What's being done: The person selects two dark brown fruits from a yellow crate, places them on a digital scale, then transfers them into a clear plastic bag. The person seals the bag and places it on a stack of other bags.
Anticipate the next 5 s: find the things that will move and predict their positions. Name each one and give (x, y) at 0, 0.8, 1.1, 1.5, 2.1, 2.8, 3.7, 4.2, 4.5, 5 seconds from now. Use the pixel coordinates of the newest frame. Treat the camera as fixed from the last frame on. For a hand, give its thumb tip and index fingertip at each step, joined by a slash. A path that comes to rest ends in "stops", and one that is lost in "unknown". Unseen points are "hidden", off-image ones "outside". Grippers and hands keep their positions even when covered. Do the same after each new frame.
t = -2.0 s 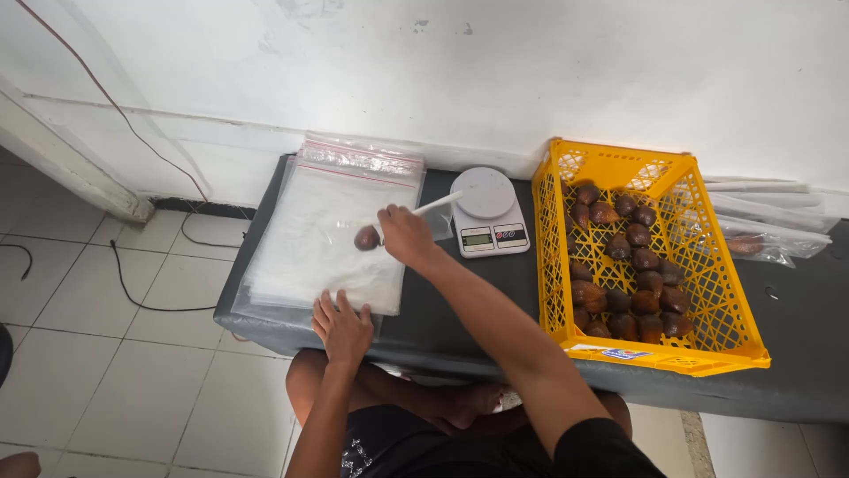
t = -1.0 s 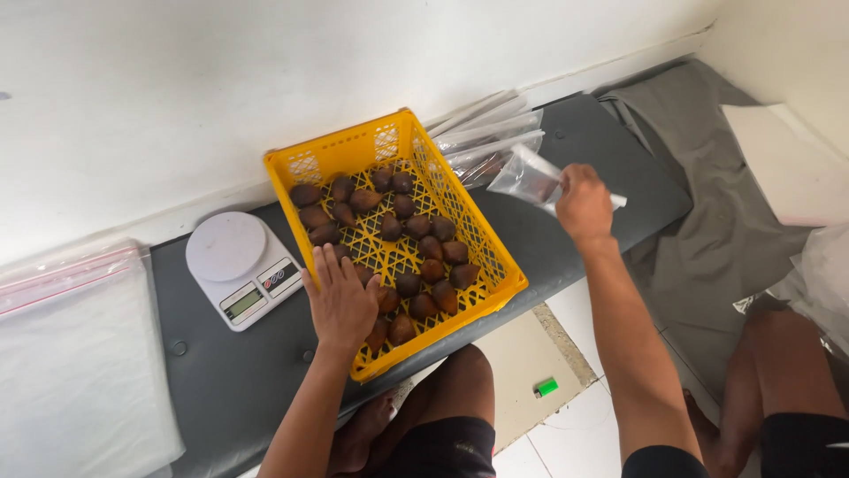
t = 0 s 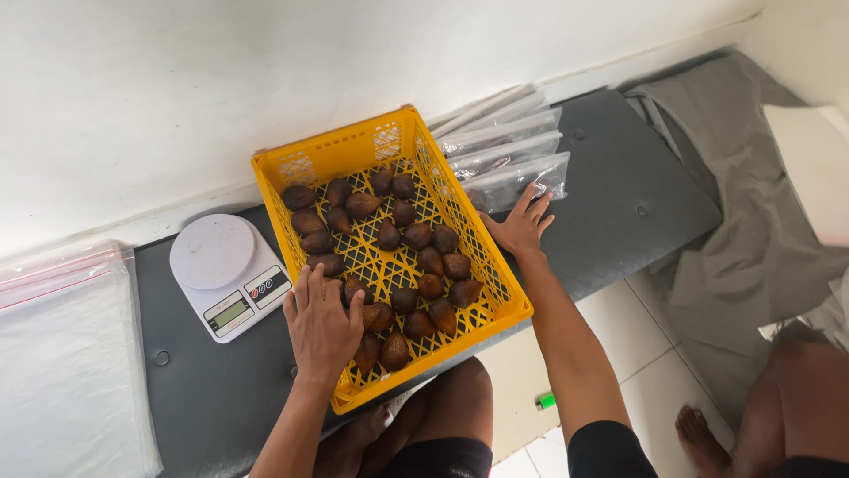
dark brown teardrop-shaped fruit: (340, 220) (340, 220) (340, 220) (340, 220) (340, 220) (340, 220) (340, 220) (340, 220) (339, 224) (282, 200)
left hand: (358, 290)/(340, 286) (353, 289)/(341, 287) (354, 284)/(345, 286) (347, 286)/(343, 283) (345, 291)/(344, 283) (344, 298)/(340, 283) (158, 376)/(163, 376) (143, 337)/(140, 332) (164, 349)/(162, 343) (175, 351)/(175, 343)
right hand: (475, 217)/(532, 185) (478, 205)/(503, 190) (439, 279)/(452, 236) (446, 279)/(456, 245) (449, 269)/(459, 248) (451, 257)/(459, 245) (378, 211)/(396, 186) (342, 251)/(347, 200) (345, 241)/(330, 216) (279, 221)/(282, 180)

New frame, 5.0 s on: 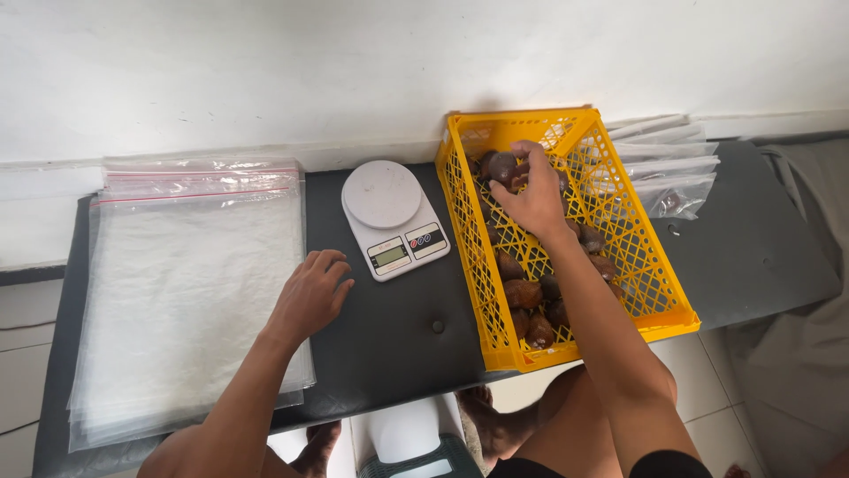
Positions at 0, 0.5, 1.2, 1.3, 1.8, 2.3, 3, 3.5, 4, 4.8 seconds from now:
dark brown teardrop-shaped fruit: (501, 166) (374, 185) stops
dark brown oval fruit: hidden hidden hidden hidden (492, 227) (494, 186) (379, 269) (375, 261) (383, 262) (384, 270)
left hand: (351, 281)/(347, 274) (342, 279)/(339, 270) (348, 294)/(345, 284) (349, 296)/(346, 286) (349, 304)/(345, 291) (352, 309)/(349, 292) (373, 285)/(363, 254) (361, 279)/(356, 253) (366, 280)/(361, 272) (378, 290)/(367, 276)
right hand: (497, 184)/(516, 147) (380, 202)/(368, 172) (505, 208)/(504, 199) (491, 220)/(494, 213) (480, 246)/(489, 215) (500, 203)/(503, 169) (396, 283)/(378, 250) (393, 267)/(386, 246) (398, 273)/(390, 247) (390, 287)/(380, 254)

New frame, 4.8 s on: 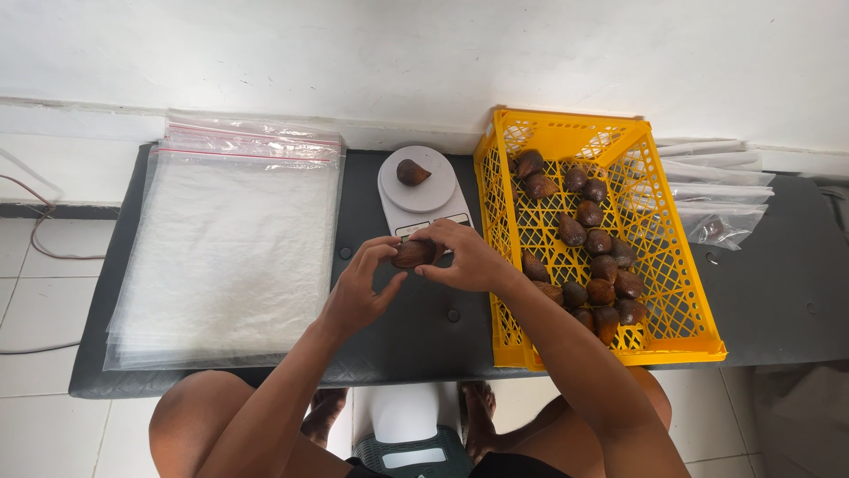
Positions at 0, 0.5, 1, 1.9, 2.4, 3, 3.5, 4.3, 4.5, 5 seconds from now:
dark brown oval fruit: (413, 252) (411, 258) (437, 234) (435, 190) stops
empty clear zip bag: (229, 242) (229, 242) (229, 242) (229, 242) (233, 250) (255, 235) (252, 197) (310, 269) (307, 263) (298, 272)
left hand: (403, 272)/(395, 255) (404, 272)/(392, 259) (385, 259)/(381, 247) (318, 268)/(309, 261) (278, 280)/(276, 273) (249, 255)/(259, 263) (119, 35)/(148, 76) (377, 279)/(363, 257) (366, 281)/(365, 282) (358, 286)/(361, 283)
right hand: (415, 271)/(410, 238) (413, 278)/(407, 241) (444, 247)/(431, 218) (448, 204)/(449, 176) (436, 208)/(432, 190) (399, 227)/(391, 187) (392, 246)/(380, 242) (385, 262)/(396, 276) (387, 271)/(401, 280) (375, 280)/(377, 274)

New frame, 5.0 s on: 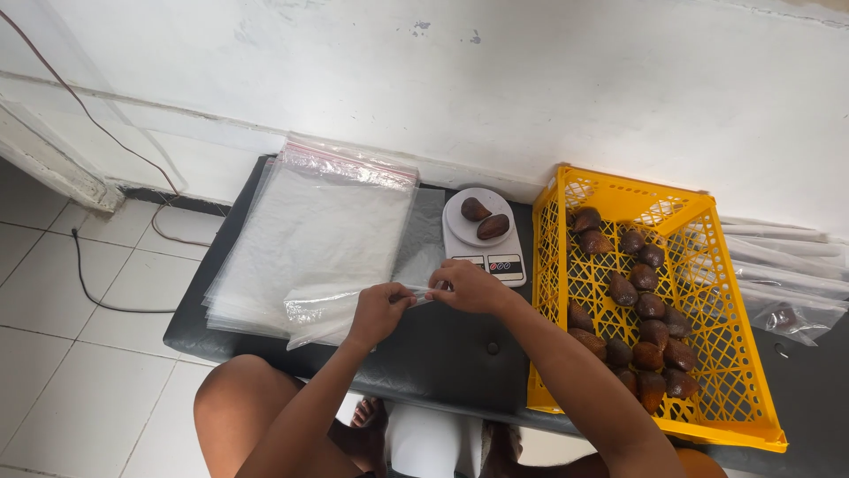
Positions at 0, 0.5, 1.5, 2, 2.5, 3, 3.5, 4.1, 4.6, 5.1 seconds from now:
empty clear zip bag: (365, 272) (370, 262) (376, 246) (368, 241) (377, 252) (369, 259) (378, 249) stops
left hand: (410, 298)/(413, 296) (319, 312)/(327, 300) (308, 289)/(305, 299) (283, 273)/(278, 288) (306, 279)/(303, 286) (289, 290)/(287, 299) (302, 288)/(296, 296) (311, 284)/(300, 285) (311, 291)/(302, 288) (300, 287)/(293, 284)
right hand: (427, 294)/(429, 289) (456, 280)/(440, 263) (465, 250)/(465, 240) (454, 235)/(461, 240) (446, 245)/(458, 260) (421, 285)/(451, 267) (464, 241)/(470, 239) (469, 234)/(470, 228) (465, 236)/(462, 220) (465, 237)/(466, 231)

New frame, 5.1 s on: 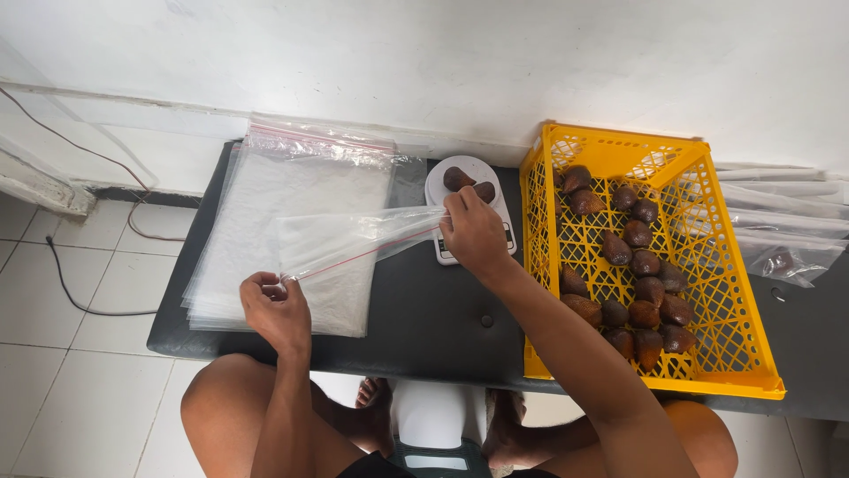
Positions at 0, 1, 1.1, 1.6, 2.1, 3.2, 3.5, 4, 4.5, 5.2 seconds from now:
empty clear zip bag: (358, 230) (367, 231) (368, 235) (365, 244) (368, 235) (354, 231) (357, 230) (361, 228) (370, 236) (375, 226)
left hand: (281, 281)/(273, 280) (326, 280)/(323, 274) (328, 278)/(326, 273) (303, 298)/(299, 305) (314, 295)/(311, 280) (288, 276)/(283, 277) (296, 273)/(287, 270) (304, 276)/(296, 275) (322, 279)/(317, 276) (326, 272)/(309, 261)
right hand: (449, 212)/(449, 206) (445, 211)/(446, 191) (439, 216)/(442, 196) (463, 220)/(459, 206) (481, 212)/(477, 187) (445, 215)/(447, 207) (455, 207)/(454, 194) (463, 202)/(466, 186) (460, 203)/(457, 197) (459, 217)/(459, 201)

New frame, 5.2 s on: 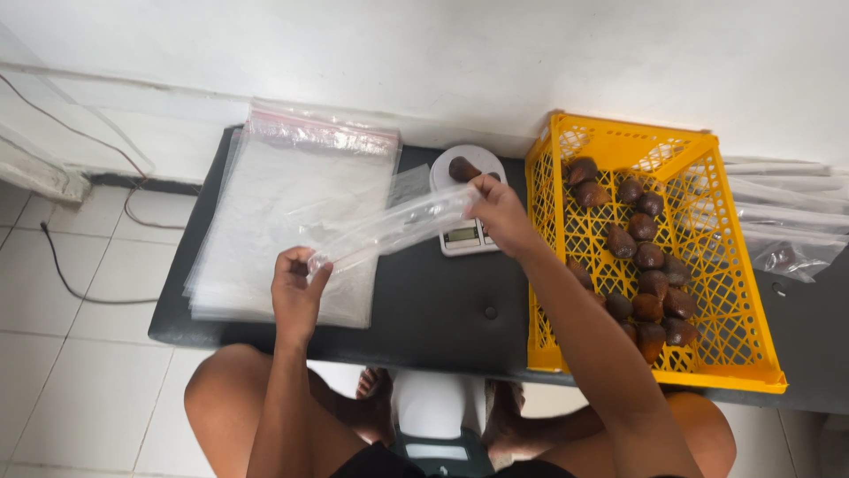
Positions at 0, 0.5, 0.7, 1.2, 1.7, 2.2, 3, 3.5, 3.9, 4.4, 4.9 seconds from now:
empty clear zip bag: (378, 222) (376, 218) (365, 222) (373, 224) (368, 226) (357, 220) (349, 228) (359, 224) (360, 223) (352, 239) (351, 249)
left hand: (327, 268)/(311, 256) (303, 261)/(299, 259) (284, 256)/(280, 265) (299, 262)/(300, 256) (295, 263)/(297, 257) (274, 262)/(276, 259) (266, 263)/(265, 261) (298, 261)/(294, 251) (296, 261)/(302, 266) (297, 266)/(297, 292) (272, 273)/(280, 270)
right hand: (463, 213)/(463, 197) (468, 203)/(469, 194) (461, 209)/(461, 204) (464, 213)/(458, 204) (457, 221)/(454, 213) (451, 220)/(449, 211) (434, 236)/(434, 226) (454, 212)/(444, 206) (455, 197)/(451, 181) (463, 227)/(468, 220) (444, 243)/(442, 236)

